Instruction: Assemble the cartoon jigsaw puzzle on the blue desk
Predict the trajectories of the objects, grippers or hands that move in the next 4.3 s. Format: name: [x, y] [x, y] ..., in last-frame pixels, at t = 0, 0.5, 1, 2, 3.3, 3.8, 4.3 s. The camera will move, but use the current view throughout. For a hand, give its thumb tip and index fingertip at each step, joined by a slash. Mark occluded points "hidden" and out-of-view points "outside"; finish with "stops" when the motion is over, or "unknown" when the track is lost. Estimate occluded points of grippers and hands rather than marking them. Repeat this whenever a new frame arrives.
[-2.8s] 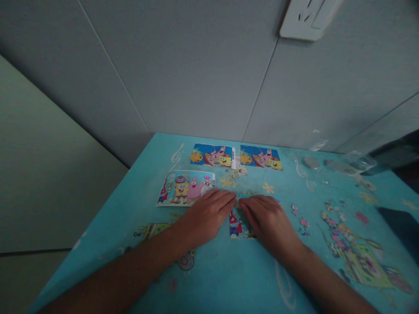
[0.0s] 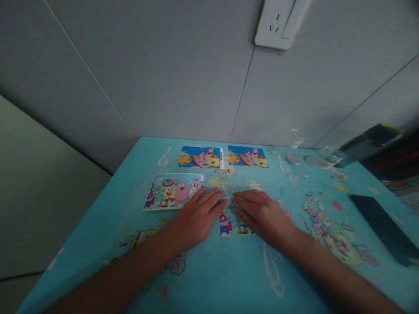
right hand: [239, 210]/[230, 202] [229, 208]/[223, 200] [229, 208]/[224, 201] [230, 207]/[224, 202] [230, 212]/[224, 208] [229, 211]/[223, 204] [231, 212]/[222, 204]

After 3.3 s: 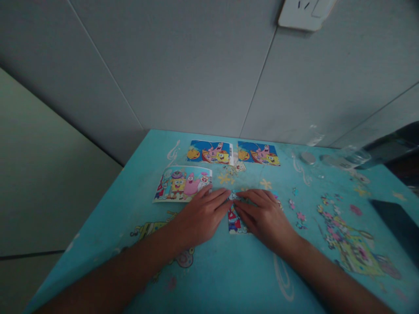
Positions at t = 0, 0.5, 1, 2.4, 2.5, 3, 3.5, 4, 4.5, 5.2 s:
left hand: [224, 212]/[235, 203] [224, 212]/[233, 203] [224, 212]/[234, 203] [221, 227]/[228, 205] [220, 225]/[228, 204] [220, 225]/[230, 205] [219, 225]/[229, 206] [225, 227]/[231, 206] [228, 225]/[233, 206] [226, 223]/[233, 207]
right hand: [239, 209]/[233, 205] [238, 209]/[232, 202] [240, 210]/[231, 201] [279, 220]/[272, 200] [277, 219]/[271, 200] [276, 217]/[270, 201] [298, 208]/[289, 196] [344, 201]/[343, 199] unknown

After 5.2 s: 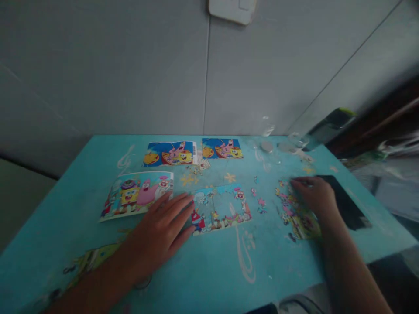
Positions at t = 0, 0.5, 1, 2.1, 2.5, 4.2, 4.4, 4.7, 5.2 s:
small blue patterned puzzle piece: hidden hidden [294, 181] [204, 210] [210, 204] hidden hidden hidden hidden
left hand: [192, 225]/[198, 207] [190, 228]/[197, 206] [188, 228]/[197, 206] [195, 230]/[202, 219] [195, 229]/[203, 219] [185, 231]/[198, 217] [181, 230]/[197, 217] unknown
right hand: [295, 181]/[297, 182] [301, 181]/[301, 180] [296, 181]/[297, 181] [207, 214]/[202, 211] [215, 206]/[210, 206] [322, 222]/[319, 220] [295, 204]/[290, 199] [289, 196]/[288, 185] [317, 234]/[308, 225]

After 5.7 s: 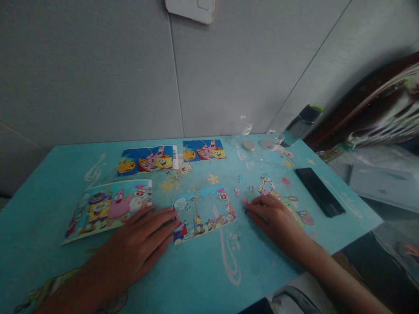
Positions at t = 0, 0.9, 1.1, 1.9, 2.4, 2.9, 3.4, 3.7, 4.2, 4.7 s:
small teal and red puzzle piece: hidden [244, 180] [240, 179] [192, 202] [184, 210] [184, 212] [181, 210] [180, 211] [180, 214] [181, 218]
right hand: [250, 213]/[242, 210] [246, 182]/[244, 177] [241, 180]/[241, 175] [192, 202]/[193, 200] [185, 212]/[183, 213] [187, 212]/[183, 214] [186, 212]/[181, 214] [185, 214]/[181, 217] [186, 214]/[183, 216] [191, 225]/[183, 223]

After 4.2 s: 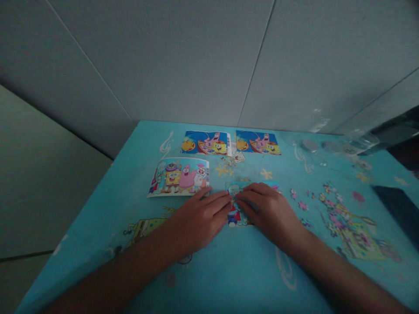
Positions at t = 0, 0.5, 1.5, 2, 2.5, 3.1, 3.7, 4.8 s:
right hand: [240, 202]/[236, 202] [244, 213]/[236, 209] [238, 203]/[236, 196] [239, 202]/[239, 200] [238, 201]/[236, 199] [239, 202]/[237, 201] [242, 204]/[235, 202] [240, 208]/[235, 202]

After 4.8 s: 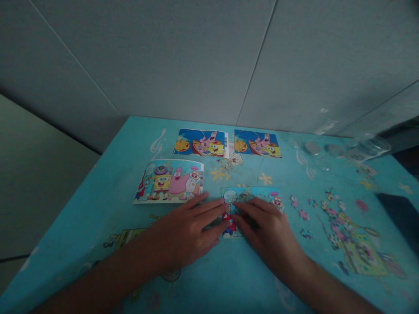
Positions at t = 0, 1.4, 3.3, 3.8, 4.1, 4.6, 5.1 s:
small multicolored puzzle piece: hidden hidden hidden hidden [352, 234] [352, 241] [276, 220]
right hand: [236, 216]/[231, 209] [237, 214]/[234, 215] [379, 230]/[365, 223] [376, 236]/[364, 231] [359, 244]/[348, 234] [356, 243]/[355, 243] [283, 224]/[272, 222]

